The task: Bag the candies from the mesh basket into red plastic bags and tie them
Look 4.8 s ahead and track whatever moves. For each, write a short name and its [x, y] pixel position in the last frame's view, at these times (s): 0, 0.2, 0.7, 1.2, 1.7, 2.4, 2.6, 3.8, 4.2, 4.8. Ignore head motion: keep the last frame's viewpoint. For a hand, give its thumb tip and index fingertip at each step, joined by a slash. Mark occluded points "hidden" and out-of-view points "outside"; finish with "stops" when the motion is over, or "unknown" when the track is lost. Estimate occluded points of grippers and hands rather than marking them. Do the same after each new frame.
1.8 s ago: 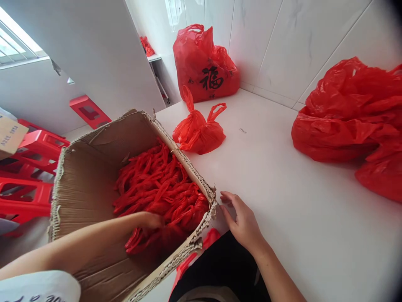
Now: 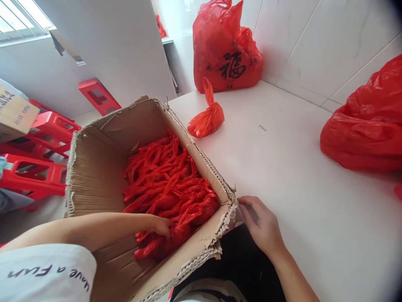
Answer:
small tied red bag: hidden [163, 236] [158, 135] hidden hidden hidden hidden hidden hidden hidden
small tied red bag: [207, 120] [207, 120] [207, 120] [207, 120] [192, 102] [163, 143] [162, 143] [158, 141] hidden hidden
right hand: [242, 207]/[237, 202] [242, 208]/[237, 202] [243, 207]/[237, 204] [242, 205]/[237, 202] [243, 205]/[237, 203] [241, 206]/[237, 202] [241, 206]/[237, 202] [241, 205]/[237, 202] [239, 203]/[231, 198] outside

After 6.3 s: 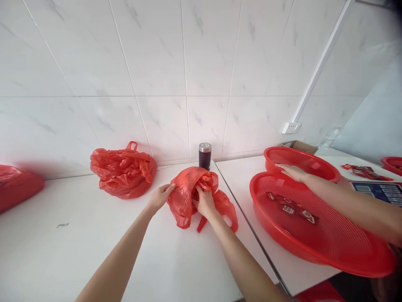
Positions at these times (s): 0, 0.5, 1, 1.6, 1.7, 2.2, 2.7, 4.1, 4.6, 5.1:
bundle of empty red plastic bags: [195, 195] [187, 194] [188, 177] [181, 170] [178, 170] [178, 168] [179, 163] [182, 168] [180, 173] [182, 172]
single red plastic bag: hidden hidden hidden hidden hidden hidden hidden [225, 124] [219, 146] [183, 240]
left hand: [173, 182]/[173, 187] [173, 185]/[172, 182] [169, 163]/[160, 152] [160, 161]/[162, 157] [153, 162]/[154, 159] [160, 158]/[165, 156] [162, 145]/[166, 146] [166, 162]/[170, 151] [175, 159]/[178, 157] [173, 234]/[175, 229]
right hand: [192, 194]/[194, 183] [200, 192]/[199, 192] [202, 195]/[204, 183] [196, 194]/[195, 185] [197, 192]/[196, 184] [195, 168]/[193, 167] [194, 157]/[194, 158] [250, 147]/[253, 147] [252, 163]/[256, 161] [218, 206]/[214, 200]

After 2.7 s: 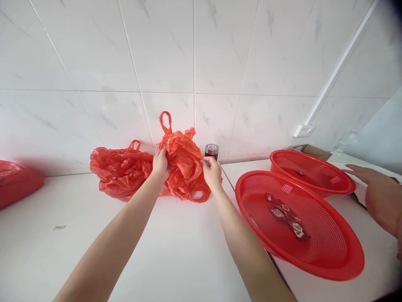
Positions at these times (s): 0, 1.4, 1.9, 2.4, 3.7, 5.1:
bundle of empty red plastic bags: [184, 165] [187, 172] [185, 177] stops
single red plastic bag: hidden [241, 126] [233, 150] [192, 263] [186, 255] [194, 270]
left hand: [167, 146]/[171, 147] [170, 164]/[175, 153] [180, 161]/[183, 159] [180, 257]/[182, 249] [135, 269]/[148, 253] [144, 264]/[158, 253]
right hand: [202, 160]/[201, 161] [273, 153]/[275, 154] [275, 173]/[280, 171] [232, 221]/[226, 214] [240, 260]/[226, 247] [235, 289]/[208, 277]

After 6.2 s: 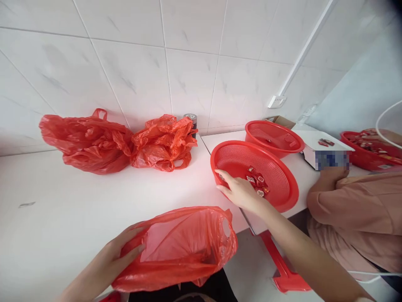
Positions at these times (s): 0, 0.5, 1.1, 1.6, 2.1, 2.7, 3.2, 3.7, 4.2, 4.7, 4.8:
single red plastic bag: [178, 247] [180, 250] [179, 231] [179, 232] [187, 217] [182, 214] [181, 216] [181, 216] [182, 216] [182, 221] [190, 218]
red mesh basket: [254, 175] [235, 166] stops
handful of red wrapped candies: [257, 182] [257, 182] [235, 178] [234, 179] [176, 220] [178, 216] stops
small red wrapped candy: hidden hidden hidden hidden [246, 172] [238, 174] [213, 168] hidden hidden hidden hidden
gold wrapped candy: hidden hidden hidden hidden [239, 189] [239, 189] [239, 189] [237, 185] [194, 194] hidden hidden
left hand: [142, 243]/[151, 218] [147, 246]/[154, 221] [152, 233]/[154, 215] [151, 233]/[153, 215] [166, 229]/[165, 204] [156, 228]/[148, 205] [145, 228]/[141, 216] [150, 230]/[144, 215] [148, 232]/[149, 230] [158, 228]/[153, 222] [171, 230]/[164, 220]
right hand: [221, 186]/[218, 171] [214, 174]/[209, 167] [238, 186]/[232, 166] [235, 184]/[232, 177] [182, 227]/[184, 209] [236, 177]/[231, 167] [216, 169]/[212, 166] [244, 193]/[239, 188] [209, 187]/[208, 184] [181, 221]/[182, 212] [180, 225]/[177, 212]

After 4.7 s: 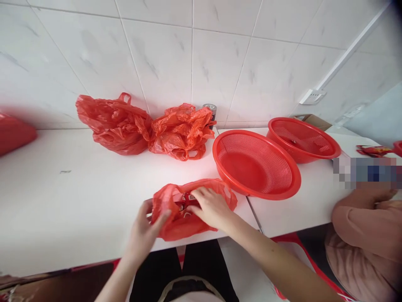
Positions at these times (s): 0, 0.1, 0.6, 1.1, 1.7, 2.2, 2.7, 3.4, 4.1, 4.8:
single red plastic bag: [192, 209] [199, 207] [183, 209] [179, 213] [154, 188] [159, 206] [158, 202] [138, 209] [148, 195] [158, 209]
handful of red wrapped candies: [184, 206] [184, 205] [184, 205] [181, 211] [174, 205] [167, 199] hidden hidden hidden hidden
left hand: [170, 211]/[165, 204] [181, 215]/[175, 205] [142, 210]/[146, 208] [130, 205]/[134, 214] [79, 135]/[101, 132] [126, 194]/[135, 192] [122, 171]/[129, 165] [169, 161]/[174, 162] [143, 176]/[154, 176] [149, 197]/[163, 177]
right hand: [191, 209]/[192, 200] [190, 212]/[187, 199] [231, 214]/[224, 213] [224, 194]/[233, 195] [230, 140]/[225, 138] [203, 172]/[200, 160] [209, 148]/[212, 141] [125, 115]/[126, 97] [160, 151]/[153, 147] [166, 164]/[171, 165]

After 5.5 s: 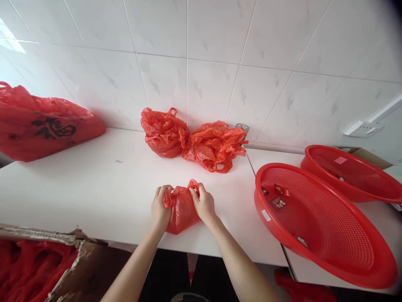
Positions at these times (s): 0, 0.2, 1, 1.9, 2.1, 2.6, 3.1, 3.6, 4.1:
single red plastic bag: [182, 209] [184, 205] [190, 195] [197, 198] [197, 198] [196, 198] [195, 200] [199, 200] [187, 206]
left hand: [169, 192]/[173, 192] [172, 193]/[175, 187] [179, 181]/[184, 179] [187, 193]/[192, 188] [185, 191]/[190, 188] [192, 183]/[193, 189] [191, 188]/[191, 192] [191, 182]/[197, 183] unknown
right hand: [192, 188]/[193, 188] [200, 184]/[198, 187] [206, 178]/[204, 179] [204, 186]/[207, 175] [207, 185]/[208, 176] [209, 187]/[206, 180] [206, 188]/[205, 186] [218, 176]/[215, 186] [224, 171]/[222, 187]

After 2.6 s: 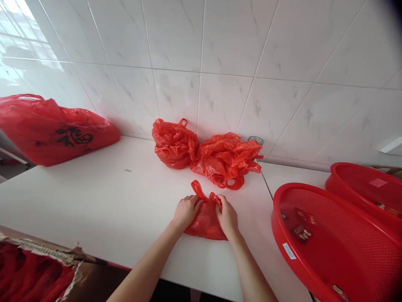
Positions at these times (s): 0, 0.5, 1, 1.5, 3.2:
single red plastic bag: [205, 218] [204, 221] [209, 224] [195, 234] [51, 208]
right hand: [219, 205]/[216, 197] [215, 207]/[214, 204] [231, 197]/[227, 208] [238, 192]/[235, 209] [227, 203]/[224, 200]

